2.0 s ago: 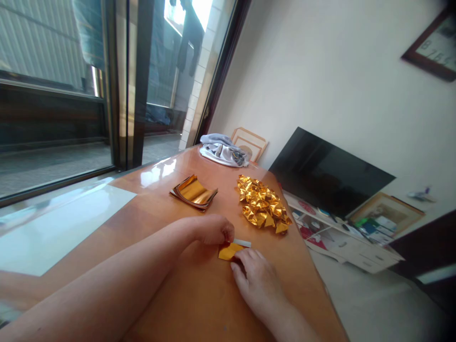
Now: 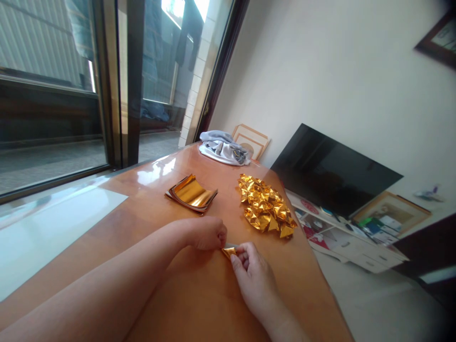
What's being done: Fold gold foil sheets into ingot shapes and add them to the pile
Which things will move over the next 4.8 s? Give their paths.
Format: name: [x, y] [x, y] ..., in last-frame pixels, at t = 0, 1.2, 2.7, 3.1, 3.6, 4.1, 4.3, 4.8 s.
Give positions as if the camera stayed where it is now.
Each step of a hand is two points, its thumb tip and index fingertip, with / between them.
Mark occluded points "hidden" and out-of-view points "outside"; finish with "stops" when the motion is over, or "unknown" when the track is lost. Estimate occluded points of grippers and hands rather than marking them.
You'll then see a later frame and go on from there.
folded gold foil sheet: [229, 250] [237, 254] [240, 256] [240, 255] [239, 255] [239, 255] [240, 254] [244, 255]
left hand: [215, 246]/[220, 252] [223, 245]/[219, 246] [229, 248]/[221, 246] [228, 248]/[222, 246] [227, 244]/[221, 245] [226, 247]/[221, 246] [226, 246]/[222, 245] [232, 254]/[234, 259]
right hand: [236, 258]/[236, 256] [240, 277]/[227, 266] [250, 272]/[238, 276] [250, 279]/[241, 287] [243, 283]/[236, 276] [240, 288]/[235, 274] [239, 290]/[235, 273] [239, 293]/[235, 273]

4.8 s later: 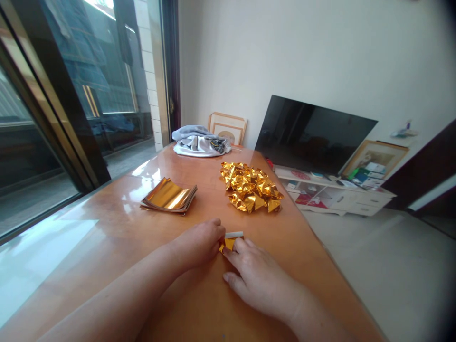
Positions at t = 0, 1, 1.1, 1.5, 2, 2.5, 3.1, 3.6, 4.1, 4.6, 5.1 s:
left hand: [218, 243]/[222, 247] [211, 241]/[216, 242] [206, 237]/[211, 240] [220, 242]/[224, 246] [226, 259]/[227, 252] [228, 253]/[226, 252] [225, 254]/[225, 251] [225, 256]/[225, 249] [224, 256]/[224, 248] [224, 255]/[225, 247] [228, 254]/[225, 246]
right hand: [227, 278]/[223, 260] [228, 285]/[228, 271] [228, 284]/[228, 272] [229, 284]/[229, 272] [255, 243]/[254, 246] [248, 255]/[239, 251] [240, 245]/[237, 247] [232, 239]/[238, 241] stops

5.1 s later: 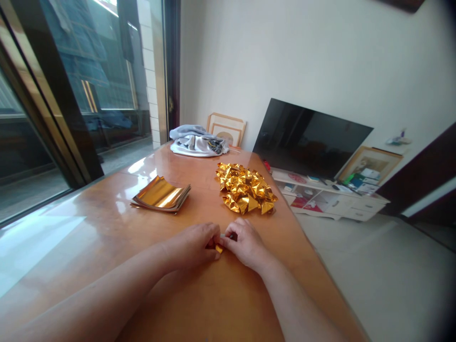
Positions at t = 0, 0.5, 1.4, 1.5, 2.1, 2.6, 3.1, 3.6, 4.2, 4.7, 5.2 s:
right hand: [220, 240]/[228, 241] [223, 239]/[229, 241] [222, 240]/[226, 242] [222, 240]/[225, 242] [226, 237]/[229, 239] [230, 238]/[232, 239] [230, 238]/[232, 239] [233, 238]/[232, 238] [226, 245]/[231, 239] [224, 250]/[230, 240] [221, 256]/[228, 242]

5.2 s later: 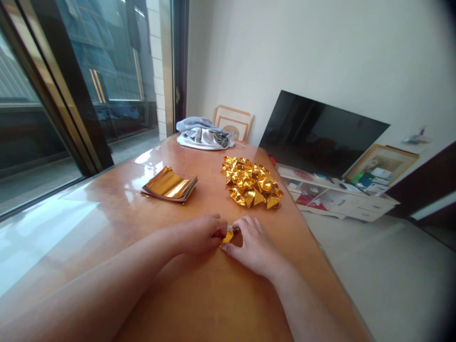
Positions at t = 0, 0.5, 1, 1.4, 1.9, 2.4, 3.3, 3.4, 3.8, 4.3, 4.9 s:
left hand: [218, 240]/[222, 242] [223, 241]/[222, 241] [223, 238]/[221, 242] [223, 237]/[221, 241] [223, 235]/[222, 240] [220, 234]/[223, 224] [221, 232]/[217, 234] [219, 230]/[217, 232] [217, 232]/[216, 230] [216, 232]/[216, 232] [226, 231]/[222, 237]
right hand: [226, 245]/[233, 233] [229, 241]/[235, 230] [238, 231]/[241, 225] [241, 229]/[241, 224] [240, 227]/[239, 222] [237, 232]/[236, 229] [237, 231]/[239, 235] [236, 229]/[238, 235] [236, 232]/[237, 232] [238, 234]/[238, 233] [231, 235]/[231, 236]

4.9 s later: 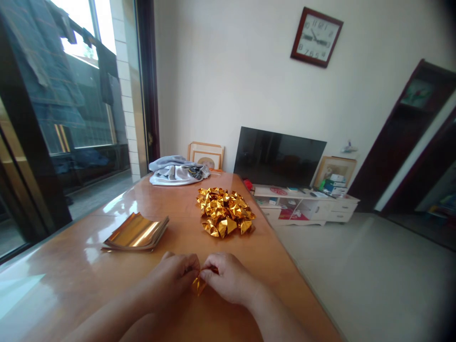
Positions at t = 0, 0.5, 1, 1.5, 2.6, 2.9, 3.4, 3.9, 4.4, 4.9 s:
folded gold foil sheet: [199, 283] [200, 275] [198, 275] [199, 270] [200, 271] [202, 268] [211, 254] [206, 259] stops
left hand: [198, 272]/[195, 281] [201, 267]/[195, 278] [198, 266]/[192, 279] [194, 265]/[194, 270] [196, 262]/[195, 262] [197, 257]/[198, 254] [211, 234]/[208, 243] [208, 246]/[200, 258] [209, 243]/[202, 260] [208, 241]/[203, 254]
right hand: [204, 275]/[204, 277] [206, 273]/[206, 279] [211, 270]/[213, 280] [214, 261]/[219, 275] [208, 266]/[207, 270] [209, 264]/[210, 268] [216, 248]/[217, 253] [212, 253]/[213, 256] [211, 252]/[214, 258] [210, 252]/[211, 260]

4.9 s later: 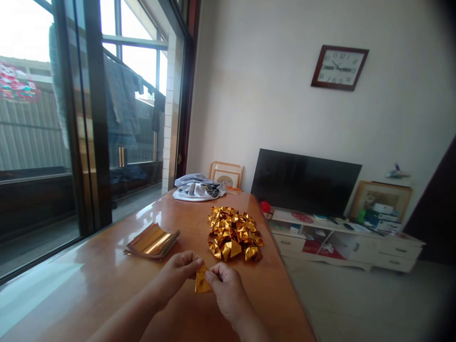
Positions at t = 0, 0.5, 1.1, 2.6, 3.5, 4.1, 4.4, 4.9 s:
folded gold foil sheet: [202, 280] [199, 269] [206, 278] [205, 277] [205, 278] [201, 282] stops
left hand: [206, 260]/[201, 272] [198, 251]/[194, 261] [201, 252]/[206, 259] [208, 262]/[207, 264] [208, 265]/[205, 272] [207, 265]/[204, 274] [205, 267]/[200, 276] [207, 264]/[201, 274]
right hand: [207, 272]/[208, 281] [224, 263]/[225, 278] [208, 271]/[211, 281] [208, 269]/[207, 276] [210, 271]/[209, 281] [208, 272]/[206, 280] [205, 276]/[203, 284] [202, 272]/[202, 282]

